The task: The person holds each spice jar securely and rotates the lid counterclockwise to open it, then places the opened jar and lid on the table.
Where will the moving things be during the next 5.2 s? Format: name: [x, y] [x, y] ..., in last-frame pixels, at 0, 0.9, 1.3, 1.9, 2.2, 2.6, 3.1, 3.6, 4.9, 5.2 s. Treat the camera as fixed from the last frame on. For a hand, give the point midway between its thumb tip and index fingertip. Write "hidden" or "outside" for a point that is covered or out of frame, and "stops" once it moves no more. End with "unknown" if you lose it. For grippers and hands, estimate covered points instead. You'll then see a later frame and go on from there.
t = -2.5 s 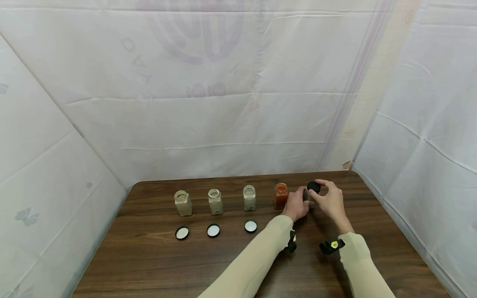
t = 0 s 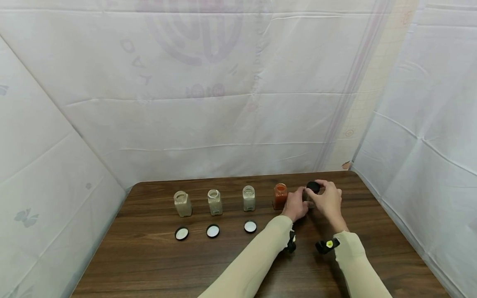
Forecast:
black spice jar lid with white lining: [313, 187] [313, 188] [314, 188] [313, 188] [313, 187] [314, 186] [314, 185] [315, 185] [322, 193] [324, 198]
right hand: [307, 186] [307, 186] [306, 185] [306, 185] [306, 186] [306, 184] [306, 183] [307, 183] [318, 193] [319, 198]

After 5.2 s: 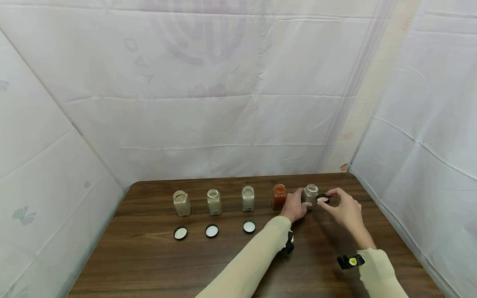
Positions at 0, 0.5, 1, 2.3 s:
black spice jar lid with white lining: [323, 199] [321, 209] [317, 218] [313, 222]
right hand: [318, 199] [316, 209] [311, 217] [306, 223]

